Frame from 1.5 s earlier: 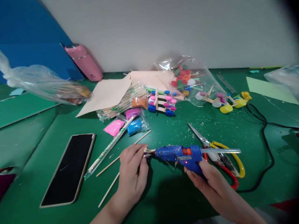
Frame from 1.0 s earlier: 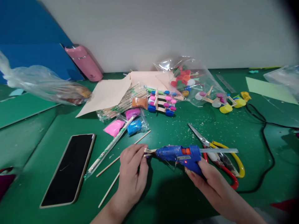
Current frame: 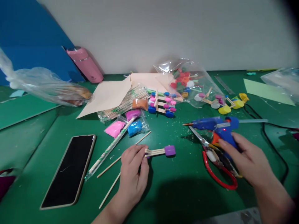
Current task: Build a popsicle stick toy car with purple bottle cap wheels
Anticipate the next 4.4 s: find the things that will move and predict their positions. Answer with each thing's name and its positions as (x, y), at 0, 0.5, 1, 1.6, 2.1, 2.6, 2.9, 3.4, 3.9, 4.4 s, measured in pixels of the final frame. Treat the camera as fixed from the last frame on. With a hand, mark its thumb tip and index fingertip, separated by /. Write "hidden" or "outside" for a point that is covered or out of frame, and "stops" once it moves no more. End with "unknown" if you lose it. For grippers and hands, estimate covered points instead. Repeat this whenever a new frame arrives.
wooden stick toy car with purple wheels: (156, 152) (156, 152) (153, 152) (151, 152) (151, 153) (151, 153) (151, 153) (150, 154) stops
right hand: (217, 141)/(219, 143) (198, 143)/(197, 134) (150, 156)/(147, 149) (150, 157)/(145, 150) (149, 156)/(146, 150) (149, 157)/(146, 151) (145, 159)/(143, 149) (147, 156)/(142, 150) stops

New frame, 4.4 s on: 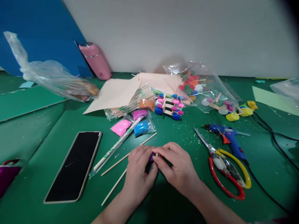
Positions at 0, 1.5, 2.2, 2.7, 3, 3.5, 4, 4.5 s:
wooden stick toy car with purple wheels: (156, 156) (157, 156) (157, 156) (158, 155) (163, 156) (163, 156) (162, 156) (164, 160)
right hand: (157, 158)/(151, 151) (157, 158)/(152, 155) (157, 157)/(151, 154) (157, 159)/(152, 147) (171, 151)/(161, 141) (166, 159)/(157, 147) (165, 149)/(157, 146) (176, 150)/(169, 146)

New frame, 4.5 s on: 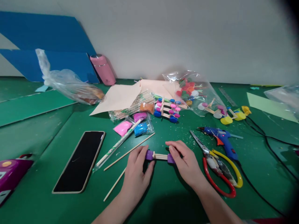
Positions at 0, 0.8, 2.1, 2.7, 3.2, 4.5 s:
wooden stick toy car with purple wheels: (160, 157) (160, 162) stops
left hand: (150, 161)/(151, 147) (156, 154)/(162, 144) (159, 158)/(161, 144) (160, 158)/(160, 145) (160, 158)/(160, 144) (161, 161)/(161, 144)
right hand: (171, 148)/(165, 145) (173, 159)/(169, 151) (159, 153)/(158, 153) (159, 152)/(158, 154) (158, 152)/(157, 154) (173, 150)/(172, 140)

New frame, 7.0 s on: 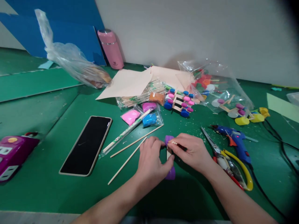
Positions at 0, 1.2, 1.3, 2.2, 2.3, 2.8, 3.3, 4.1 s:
left hand: (171, 155)/(167, 148) (174, 148)/(176, 163) (174, 148)/(176, 163) (173, 149)/(174, 163) (173, 148)/(174, 163) (172, 150)/(174, 164) (167, 150)/(170, 155) (165, 147)/(171, 140)
right hand: (171, 144)/(169, 149) (179, 143)/(172, 144) (178, 144)/(172, 145) (177, 144)/(172, 145) (177, 145)/(172, 146) (177, 145)/(172, 146) (173, 145)/(170, 148) (169, 151)/(166, 137)

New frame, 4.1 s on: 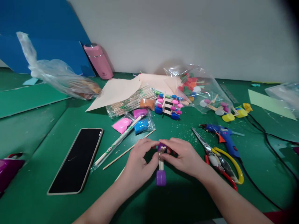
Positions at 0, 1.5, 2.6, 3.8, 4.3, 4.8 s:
blue hot glue gun: (222, 133) (222, 133) (223, 150) (204, 172) (203, 176) (204, 175)
left hand: (156, 152)/(162, 145) (162, 149)/(165, 150) stops
right hand: (161, 156)/(157, 142) (234, 152)/(237, 143) (228, 164)/(220, 165) (203, 193)/(201, 173) (203, 197)/(203, 176) (201, 196)/(203, 170)

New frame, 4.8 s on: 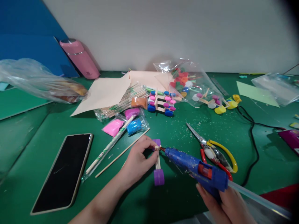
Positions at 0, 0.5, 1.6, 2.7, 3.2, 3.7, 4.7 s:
blue hot glue gun: (201, 170) (200, 170) (194, 168) (200, 158) (213, 126) stops
right hand: (199, 191)/(199, 166) (200, 193)/(200, 167) (200, 193)/(195, 167) (204, 182)/(202, 165) (221, 133)/(219, 133) (172, 149)/(166, 145) (165, 150)/(158, 147)

